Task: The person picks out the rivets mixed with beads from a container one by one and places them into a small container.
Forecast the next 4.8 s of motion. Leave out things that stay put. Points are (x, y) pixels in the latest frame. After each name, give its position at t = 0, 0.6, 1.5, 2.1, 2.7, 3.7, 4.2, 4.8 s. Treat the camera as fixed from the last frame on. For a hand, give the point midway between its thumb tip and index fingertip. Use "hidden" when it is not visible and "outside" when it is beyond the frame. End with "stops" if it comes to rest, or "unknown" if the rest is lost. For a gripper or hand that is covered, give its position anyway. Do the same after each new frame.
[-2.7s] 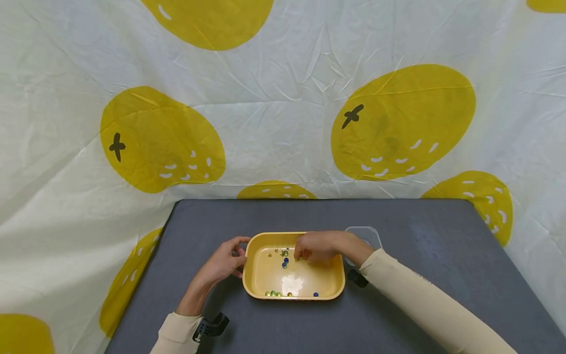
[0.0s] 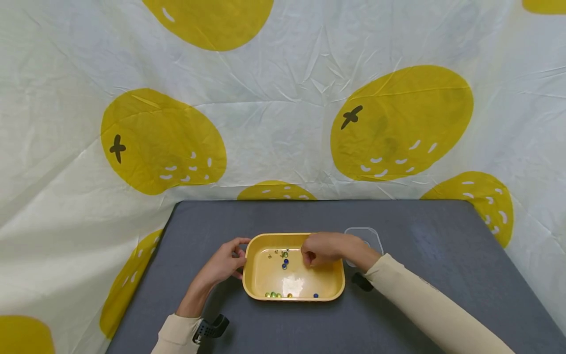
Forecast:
small metal rivet: hidden (314, 260) (318, 259) (320, 258) (325, 256) (339, 252) (345, 250) (350, 247)
right hand: (318, 264) (322, 261) (327, 260) (329, 259) (333, 257) (346, 254) (354, 252) (358, 249)

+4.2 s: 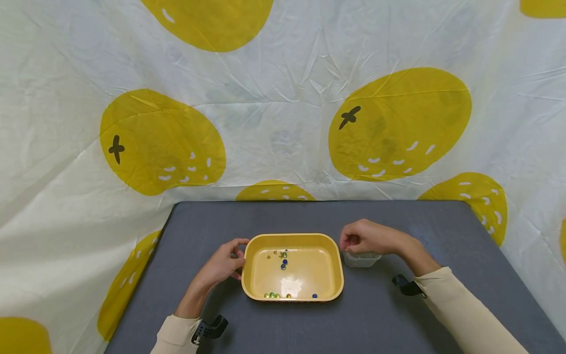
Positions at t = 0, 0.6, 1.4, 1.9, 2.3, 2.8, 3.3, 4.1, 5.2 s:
small metal rivet: (343, 250) (348, 247) (355, 244) (358, 243) (358, 242) (359, 247) hidden hidden hidden
right hand: (352, 252) (356, 248) (363, 246) (365, 245) (366, 243) (366, 243) (359, 245) (336, 247) (318, 248)

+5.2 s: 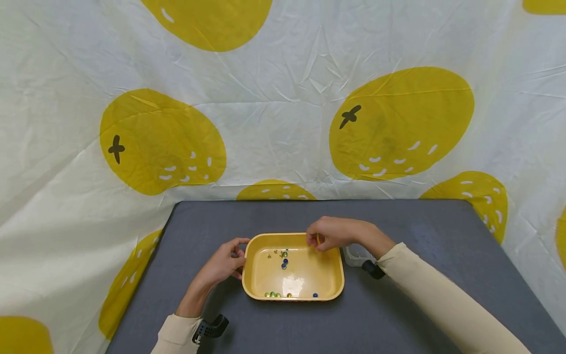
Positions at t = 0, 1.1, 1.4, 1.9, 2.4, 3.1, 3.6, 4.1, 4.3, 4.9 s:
right hand: (320, 250) (300, 254) (296, 256) (297, 261) (305, 263) (308, 267) (310, 263) (310, 267) (311, 266) (316, 257)

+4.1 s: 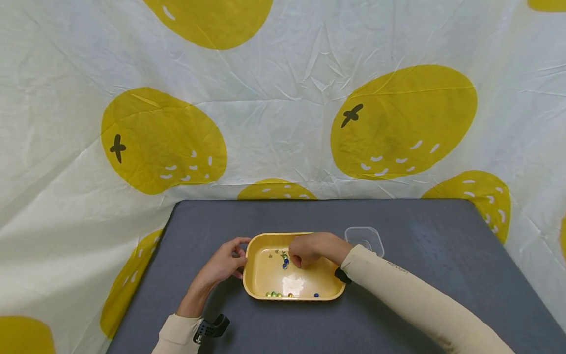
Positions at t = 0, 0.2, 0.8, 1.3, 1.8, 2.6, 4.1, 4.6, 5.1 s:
small metal rivet: hidden hidden hidden (303, 259) (306, 256) (315, 252) (342, 244) (349, 242) (352, 241)
right hand: (311, 267) (312, 266) (317, 257) (312, 260) (315, 256) (323, 253) (351, 245) (357, 244) (361, 243)

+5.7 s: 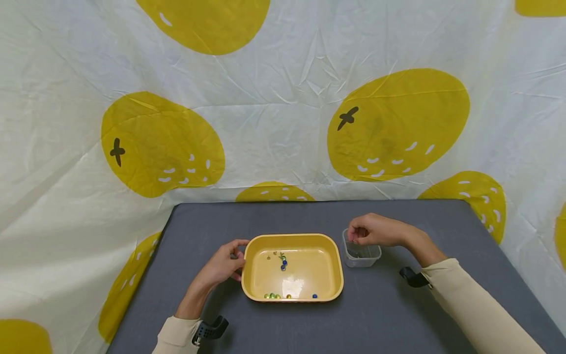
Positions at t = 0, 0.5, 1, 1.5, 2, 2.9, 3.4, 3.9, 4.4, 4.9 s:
right hand: (360, 244) (362, 243) (362, 243) (362, 244) (357, 244) (335, 246) (325, 247) (316, 249) (305, 252) (293, 256)

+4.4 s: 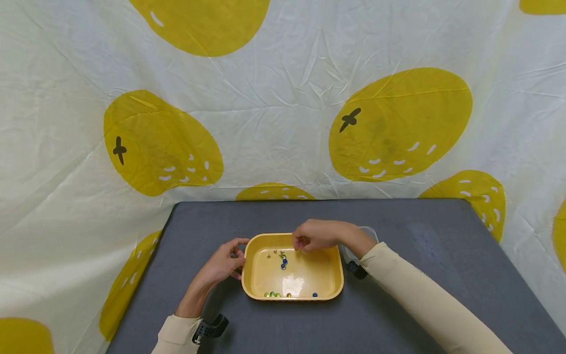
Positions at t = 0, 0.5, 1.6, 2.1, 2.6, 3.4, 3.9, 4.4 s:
small metal rivet: (282, 253) (282, 253) hidden hidden hidden hidden hidden (280, 270)
dark blue glass bead: (285, 262) (285, 262) (287, 271) (292, 294) stops
blue glass bead: (283, 265) (283, 265) (281, 270) (273, 292) stops
right hand: (306, 251) (294, 255) (286, 264) (288, 267) (283, 263) (285, 267) (286, 271) (290, 269)

